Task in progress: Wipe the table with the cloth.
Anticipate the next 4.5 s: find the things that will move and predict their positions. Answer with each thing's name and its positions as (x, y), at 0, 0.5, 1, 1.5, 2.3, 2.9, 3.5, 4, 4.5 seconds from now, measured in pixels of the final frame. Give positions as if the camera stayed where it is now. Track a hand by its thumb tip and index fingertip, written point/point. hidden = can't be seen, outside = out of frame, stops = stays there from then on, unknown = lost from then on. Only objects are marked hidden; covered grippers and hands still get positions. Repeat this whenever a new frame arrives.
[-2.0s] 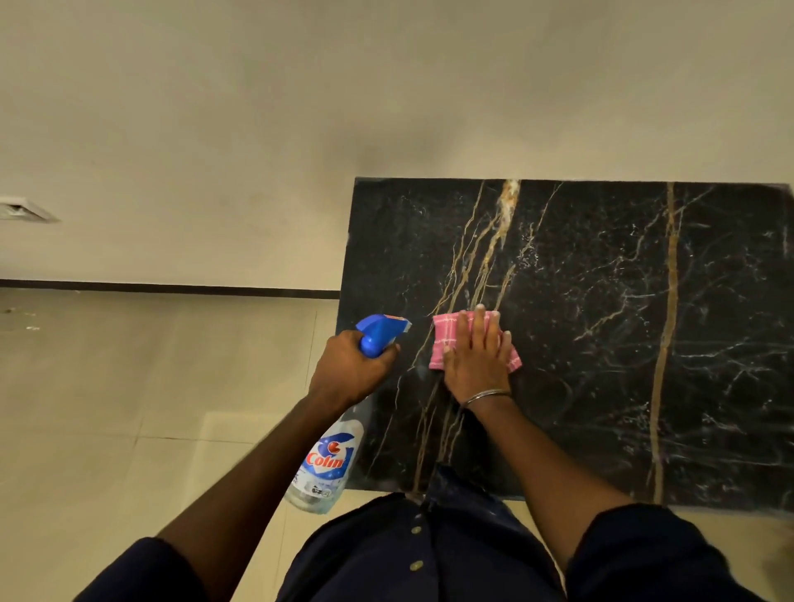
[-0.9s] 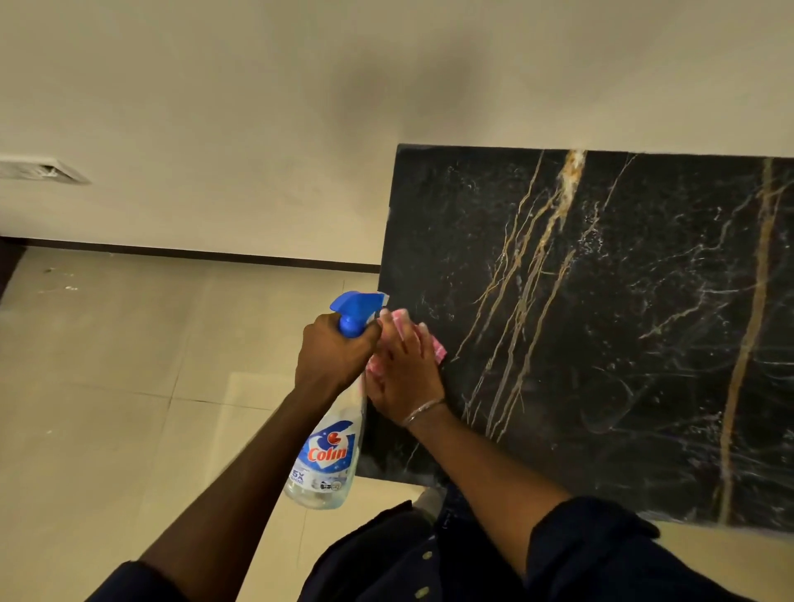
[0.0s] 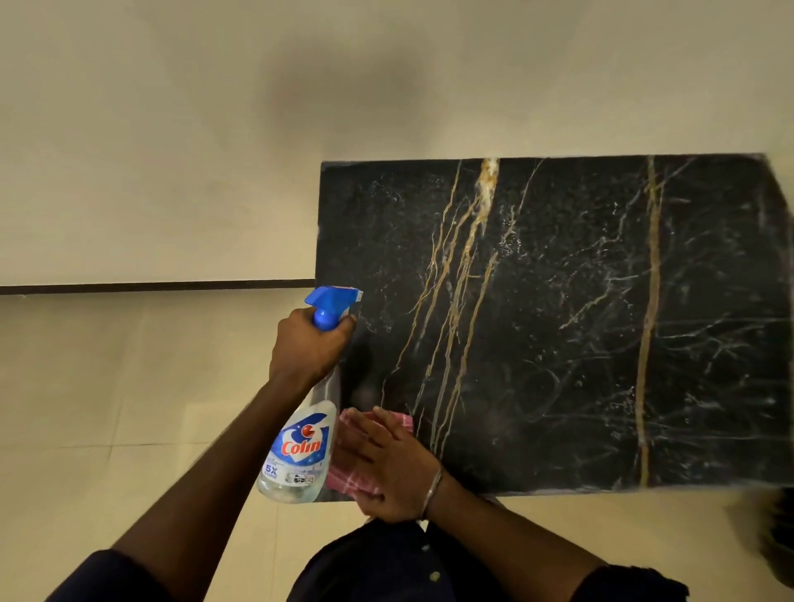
Colin spray bottle with blue nozzle: (313, 401) (331, 406) (324, 413) (353, 407) (370, 396) (354, 416) (386, 403) (413, 391) (444, 390)
pink checked cloth: (367, 453) (406, 391) (491, 385) (496, 431) (597, 400) (444, 350) (444, 304) (533, 301) (553, 287)
left hand: (347, 315)/(333, 320) (369, 320)/(355, 325) (366, 327)/(351, 327) (405, 331)/(388, 327) (427, 325)/(413, 323) (411, 338)/(392, 333) (423, 313)/(408, 320) (448, 302)/(430, 304) (486, 302)/(476, 308)
right hand: (355, 494)/(332, 437) (387, 427)/(383, 368) (460, 407)/(477, 357) (479, 453)/(476, 405) (571, 404)/(593, 372) (418, 369)/(420, 331) (424, 326)/(421, 293) (512, 319)/(516, 282) (604, 295)/(566, 288)

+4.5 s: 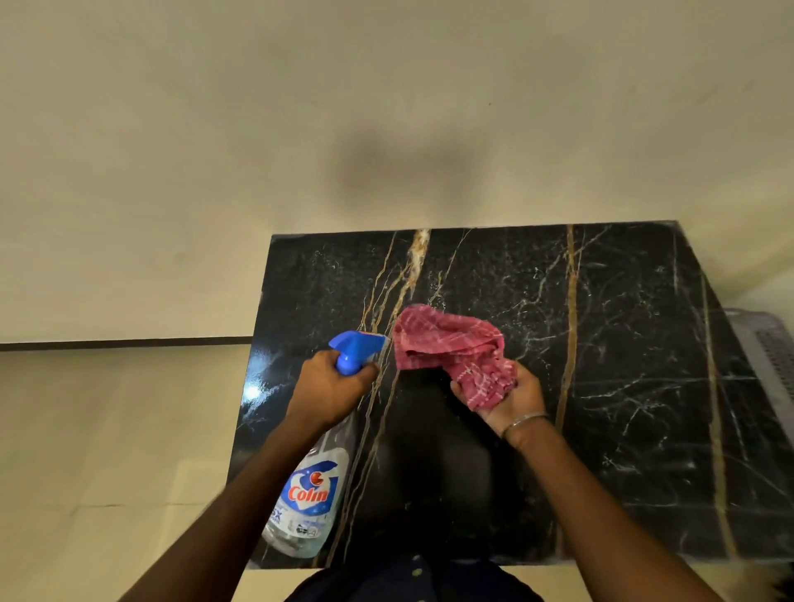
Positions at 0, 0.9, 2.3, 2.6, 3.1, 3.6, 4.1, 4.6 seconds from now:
Colin spray bottle with blue nozzle: (323, 452) (333, 434) (361, 427) (358, 437) (345, 439) (342, 419) (315, 409) (327, 409)
pink checked cloth: (457, 349) (478, 396) (490, 364) (486, 369) (489, 339) (444, 321) (367, 326) (447, 315)
left hand: (372, 367)/(361, 372) (377, 344)/(366, 351) (416, 348)/(400, 343) (423, 361)/(404, 355) (396, 354)/(384, 359) (380, 338)/(368, 338) (351, 328)/(342, 333) (361, 329)/(352, 332)
right hand: (499, 357)/(471, 350) (480, 394)/(468, 373) (507, 357)/(494, 346) (501, 362)/(488, 352) (485, 338)/(490, 320) (433, 333)/(444, 305) (353, 361)/(351, 339) (432, 329)/(450, 301)

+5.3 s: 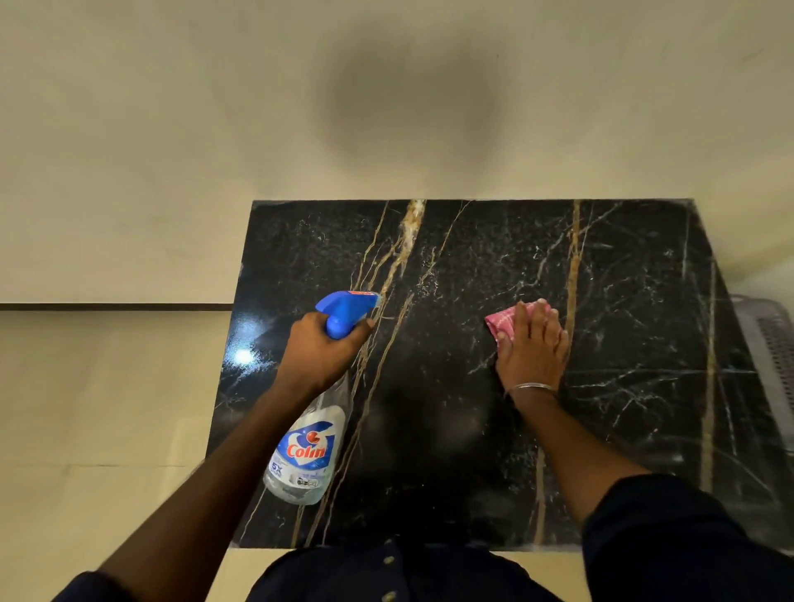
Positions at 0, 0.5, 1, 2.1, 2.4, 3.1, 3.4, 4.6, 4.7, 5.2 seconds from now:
Colin spray bottle with blue nozzle: (318, 405) (343, 412) (331, 406) (298, 381) (298, 376) (307, 326) (300, 332) (332, 379) (341, 380) (413, 384)
pink checked cloth: (517, 323) (515, 335) (410, 301) (469, 282) (429, 269) (514, 235) (356, 243) (471, 308) (476, 306) (501, 301)
left hand: (365, 321)/(352, 326) (390, 331)/(377, 337) (377, 320)/(366, 325) (347, 299)/(339, 303) (341, 293)/(332, 302) (349, 258)/(341, 264) (340, 263)/(332, 270) (395, 293)/(376, 293) (398, 295)/(380, 292) (463, 303)/(451, 300)
right hand: (506, 338)/(524, 310) (510, 350)/(521, 322) (404, 322)/(405, 292) (470, 299)/(475, 273) (411, 285)/(433, 258) (498, 246)/(523, 228) (346, 270)/(348, 228) (494, 310)/(476, 294) (501, 308)/(480, 293) (522, 300)/(503, 290)

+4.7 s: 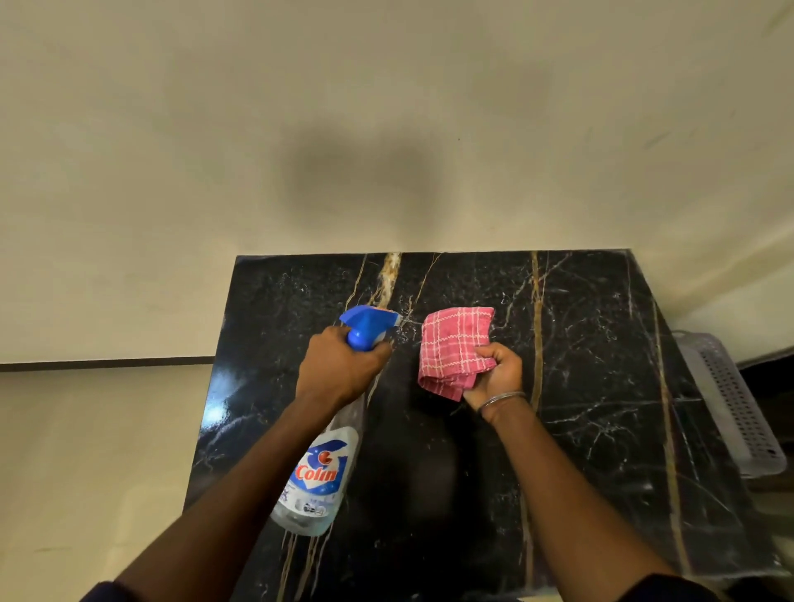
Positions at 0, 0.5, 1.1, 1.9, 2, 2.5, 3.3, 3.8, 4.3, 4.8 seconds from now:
Colin spray bottle with blue nozzle: (331, 427) (401, 427) (405, 428) (390, 410) (386, 402) (367, 381) (367, 364) (396, 368) (401, 363) (391, 394)
pink checked cloth: (454, 350) (475, 344) (480, 339) (475, 340) (481, 332) (419, 328) (416, 317) (558, 302) (440, 311) (518, 331)
left hand: (383, 342)/(366, 340) (442, 347)/(432, 345) (444, 348)/(426, 344) (426, 332)/(412, 333) (418, 331)/(406, 331) (391, 312)/(376, 328) (389, 302)/(379, 314) (417, 306)/(408, 313) (426, 303)/(416, 309) (422, 331)/(413, 332)
right hand: (476, 351)/(457, 337) (494, 342)/(476, 334) (499, 335)/(479, 327) (492, 337)/(474, 328) (492, 326)/(484, 310) (387, 351)/(386, 323) (389, 344)/(385, 310) (541, 313)/(551, 291) (432, 332)/(431, 305) (496, 339)/(508, 314)

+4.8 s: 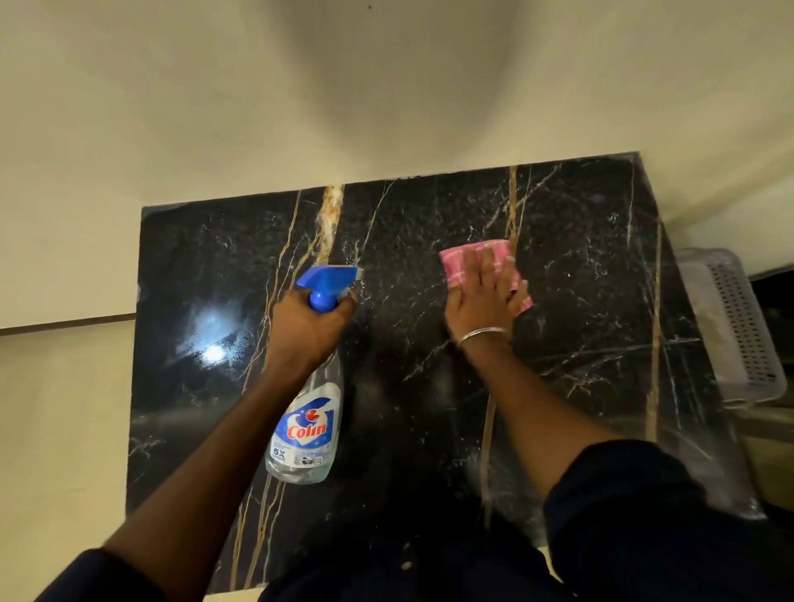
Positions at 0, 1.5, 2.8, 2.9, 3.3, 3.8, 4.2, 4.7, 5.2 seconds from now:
Colin spray bottle with blue nozzle: (311, 381) (249, 436) (242, 473) (240, 479) (256, 489) (253, 499) (256, 523) (280, 553) (257, 524)
pink checked cloth: (484, 276) (496, 330) (440, 403) (499, 402) (388, 449) (489, 462) (327, 507) (499, 493) (438, 494)
left hand: (349, 298)/(337, 301) (300, 353)/(285, 354) (304, 392)/(290, 393) (305, 395)/(288, 400) (317, 408)/(304, 408) (314, 419)/(302, 410) (311, 433)/(296, 427) (331, 460)/(317, 459) (313, 429)/(297, 428)
right hand: (457, 289)/(474, 255) (470, 341)/(493, 307) (431, 431)/(441, 390) (476, 418)/(500, 385) (357, 472)/(382, 428) (457, 468)/(490, 437) (284, 558)/(293, 494) (480, 523)/(495, 475) (427, 526)/(425, 480)

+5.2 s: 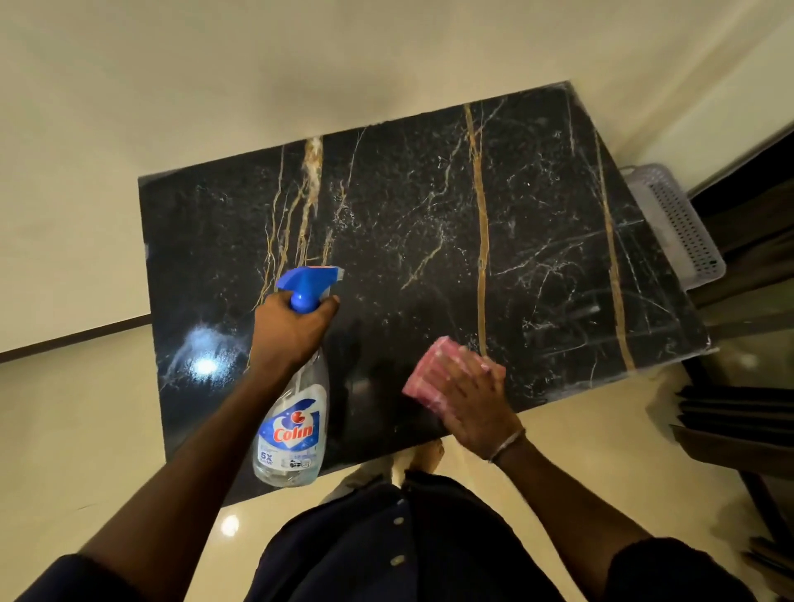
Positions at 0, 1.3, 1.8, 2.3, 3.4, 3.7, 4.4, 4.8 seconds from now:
Colin spray bottle with blue nozzle: (296, 384) (367, 321) (369, 300) (360, 279) (339, 258) (331, 254) (321, 238) (310, 245)
pink checked cloth: (447, 374) (431, 323) (503, 249) (461, 227) (499, 188) (389, 219) (410, 178) (374, 191)
left hand: (333, 298)/(318, 303) (416, 253)/(402, 257) (397, 226)/(386, 238) (390, 209)/(377, 220) (360, 190)/(350, 195) (349, 188)/(340, 194) (335, 176)/(328, 184) (323, 175)/(314, 187)
right hand: (442, 405)/(434, 361) (422, 345)/(418, 307) (475, 247)/(497, 223) (452, 242)/(455, 210) (473, 192)/(486, 167) (355, 226)/(359, 219) (359, 179)/(386, 143) (347, 206)/(347, 179)

